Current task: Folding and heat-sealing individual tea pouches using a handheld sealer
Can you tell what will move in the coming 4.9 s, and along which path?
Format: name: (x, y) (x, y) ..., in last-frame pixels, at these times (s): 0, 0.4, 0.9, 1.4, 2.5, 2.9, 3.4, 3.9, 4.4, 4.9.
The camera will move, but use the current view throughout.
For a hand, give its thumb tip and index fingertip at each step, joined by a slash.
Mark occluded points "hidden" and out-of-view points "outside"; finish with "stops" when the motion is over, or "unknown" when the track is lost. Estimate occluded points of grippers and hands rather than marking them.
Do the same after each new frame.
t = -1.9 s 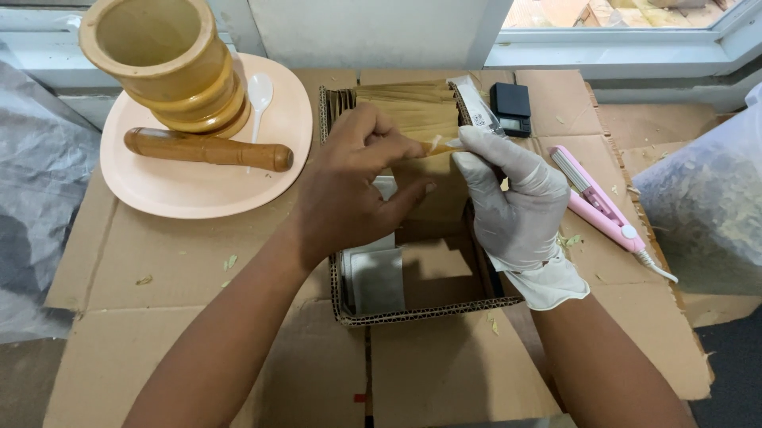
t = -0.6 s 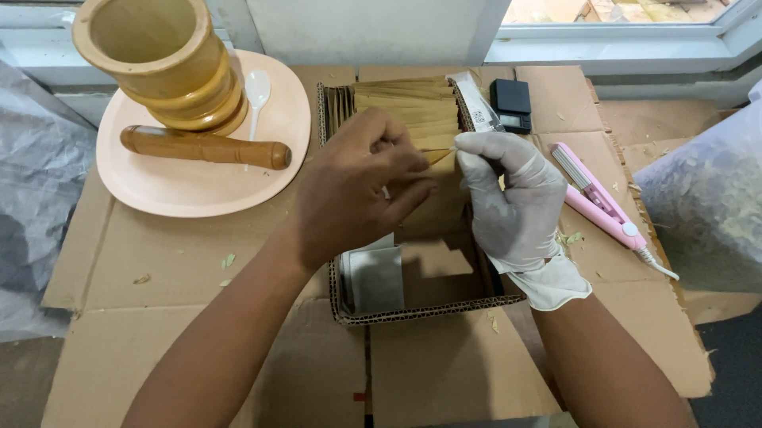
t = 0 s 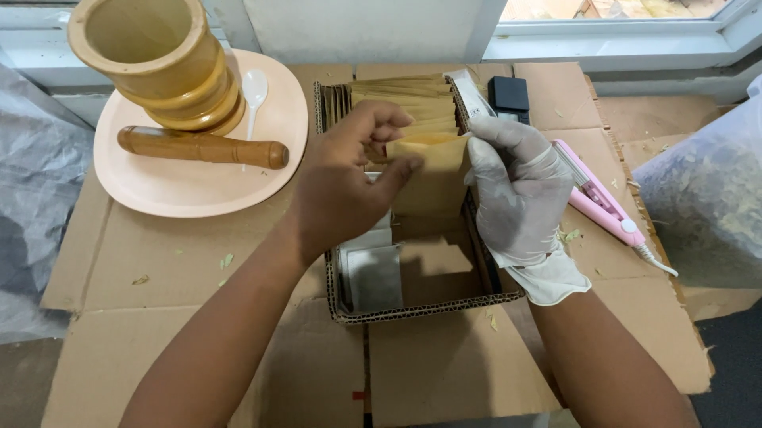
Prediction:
pink handheld heat sealer: (596, 199) (596, 199) (596, 199) (596, 199) (596, 199) (596, 199) (596, 199) (596, 199) (596, 199) (669, 163)
left hand: (423, 158)/(409, 129) (409, 154)/(400, 137) (407, 170)/(397, 143) (390, 161)/(394, 139) (459, 247)/(430, 113) (456, 245)/(426, 112) (453, 241)/(423, 114) (533, 217)/(497, 111) (611, 212)/(586, 161) (573, 224)/(585, 170)
right hand: (478, 140)/(475, 125) (471, 149)/(469, 122) (445, 169)/(454, 140) (446, 166)/(450, 139) (426, 187)/(433, 128) (423, 190)/(427, 132) (422, 189)/(431, 131) (513, 169)/(515, 130) (603, 161)/(624, 134) (564, 200)/(591, 175)

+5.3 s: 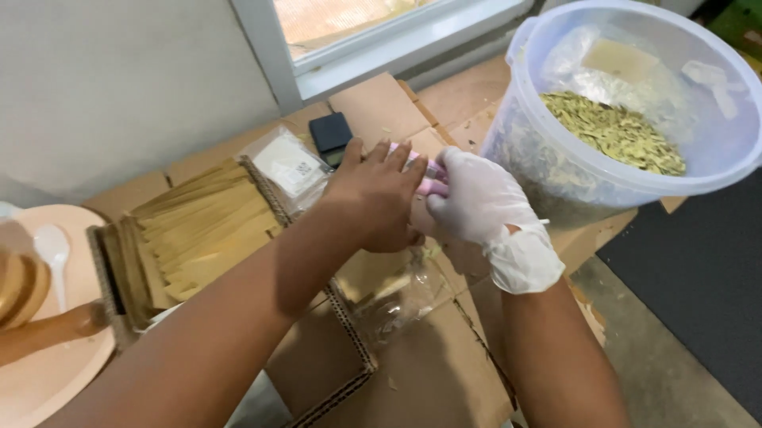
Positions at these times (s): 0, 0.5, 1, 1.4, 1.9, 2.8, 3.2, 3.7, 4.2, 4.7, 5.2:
pink handheld heat sealer: (431, 178) (68, 415) outside outside outside outside outside outside outside outside outside
brown kraft paper pouch: (198, 320) (198, 320) (198, 320) (201, 317) (211, 318) (219, 315) (190, 345) (199, 345) (177, 371) (173, 375) (172, 378)
left hand: (422, 237)/(423, 162) (232, 284)/(147, 197) (223, 292)/(192, 283) (217, 273)/(199, 281) (233, 276)/(210, 277) (232, 273)/(217, 272) (230, 287)/(205, 268) (231, 287)/(209, 266) (243, 297)/(208, 278) (238, 295)/(201, 282) (231, 299)/(200, 290)
right hand: (430, 199)/(441, 177) (330, 242)/(337, 201) (255, 256)/(243, 203) (247, 267)/(234, 228) (242, 272)/(231, 235) (232, 283)/(229, 243) (229, 290)/(230, 249) (227, 291)/(242, 247) (224, 291)/(251, 257) (222, 292)/(253, 264) (220, 288)/(253, 270)

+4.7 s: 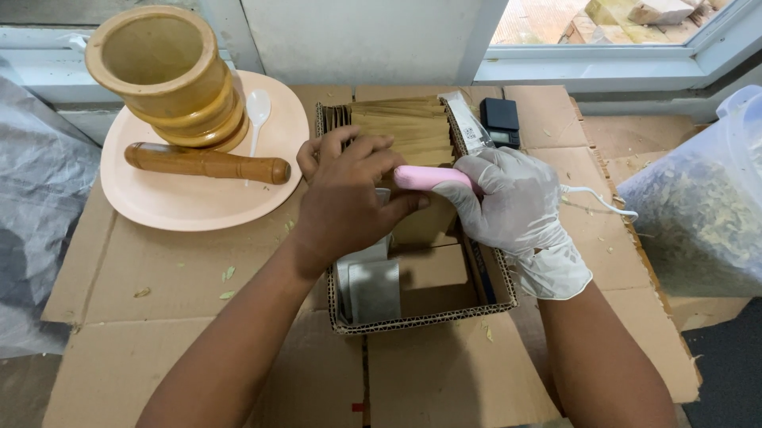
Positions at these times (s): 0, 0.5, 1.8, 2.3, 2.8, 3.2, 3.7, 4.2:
brown kraft paper pouch: (425, 216) (423, 218) (432, 223) (438, 229) (442, 228) (445, 233) (432, 225) (434, 223)
left hand: (426, 197)/(400, 176) (428, 196)/(406, 180) (439, 203)/(415, 180) (446, 215)/(432, 151) (450, 201)/(422, 180) (447, 205)/(423, 182) (419, 209)/(415, 179) (433, 213)/(412, 178)
right hand: (438, 185)/(457, 177) (438, 181)/(454, 182) (448, 178)/(458, 194) (447, 177)/(457, 193) (440, 183)/(447, 191) (432, 188)/(446, 197) (442, 179)/(457, 194) (439, 179)/(455, 192)

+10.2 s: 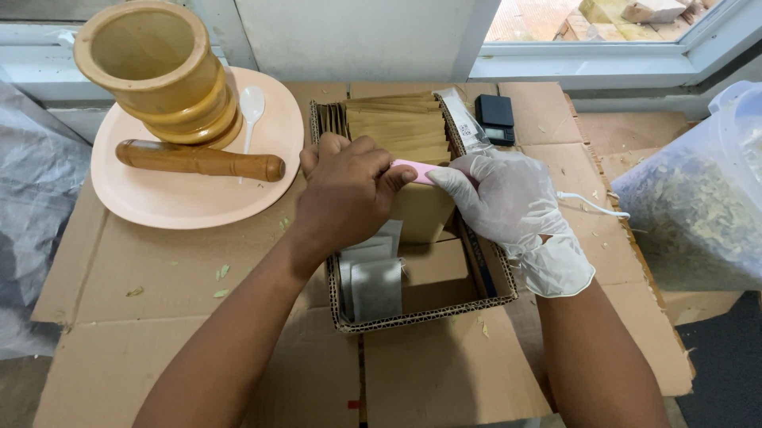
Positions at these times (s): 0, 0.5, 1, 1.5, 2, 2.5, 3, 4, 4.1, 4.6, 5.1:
pink handheld heat sealer: (431, 171) (435, 169) (449, 165) (443, 168) (458, 147) (458, 147) (456, 154) (442, 152) (441, 153) (443, 157) (454, 166)
brown kraft paper pouch: (421, 209) (423, 209) (426, 200) (424, 199) (422, 194) (420, 193) (420, 210) stops
left hand: (418, 172)/(385, 185) (415, 167)/(384, 183) (411, 197)/(397, 157) (398, 188)/(393, 142) (391, 187)/(391, 146) (392, 183)/(391, 144) (398, 183)/(396, 134) (392, 152)/(382, 121) (393, 155)/(382, 119) (400, 162)/(381, 120) (419, 189)/(392, 147)
right hand: (435, 169)/(449, 182) (440, 167)/(449, 177) (440, 169)/(462, 163) (435, 173)/(452, 166) (455, 161)/(468, 128) (456, 160)/(468, 125) (450, 170)/(463, 129) (437, 178)/(454, 130) (436, 178)/(451, 129) (438, 181)/(450, 133) (453, 189)/(464, 141)

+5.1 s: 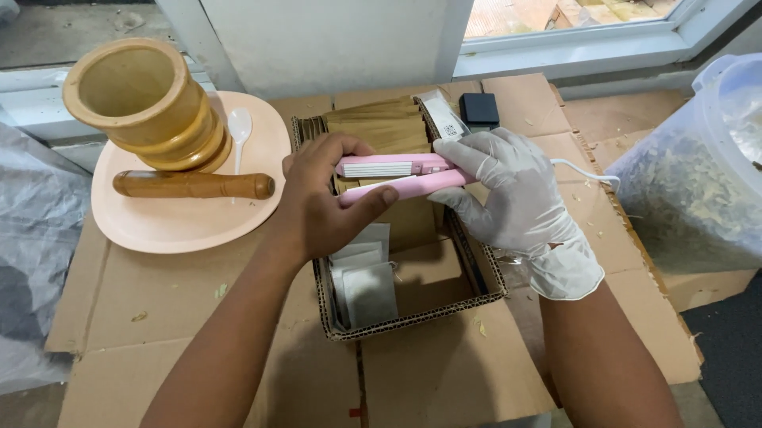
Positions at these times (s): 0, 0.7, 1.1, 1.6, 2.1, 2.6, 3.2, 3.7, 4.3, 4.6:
pink handheld heat sealer: (417, 175) (426, 178) (482, 169) (562, 173) (561, 194) (558, 189) (557, 182) (576, 203) stops
brown kraft paper pouch: (405, 218) (405, 218) (405, 218) (405, 218) (405, 218) (405, 218) (405, 218) (405, 218) (402, 204) (398, 187)
left hand: (397, 197)/(369, 157) (403, 203)/(376, 158) (417, 212)/(402, 149) (519, 177)/(524, 130) (539, 175)/(545, 158) (528, 171)/(538, 157) (513, 165)/(512, 163) (442, 168)/(437, 150) (375, 192)/(372, 181) (371, 174)/(372, 163)
right hand: (431, 193)/(437, 145) (436, 198)/(444, 149) (483, 195)/(496, 145) (566, 193)/(586, 164) (571, 219)/(585, 192) (560, 200)/(584, 192) (554, 175)/(573, 154) (475, 168)/(477, 138) (413, 210)/(412, 181) (418, 203)/(422, 173)

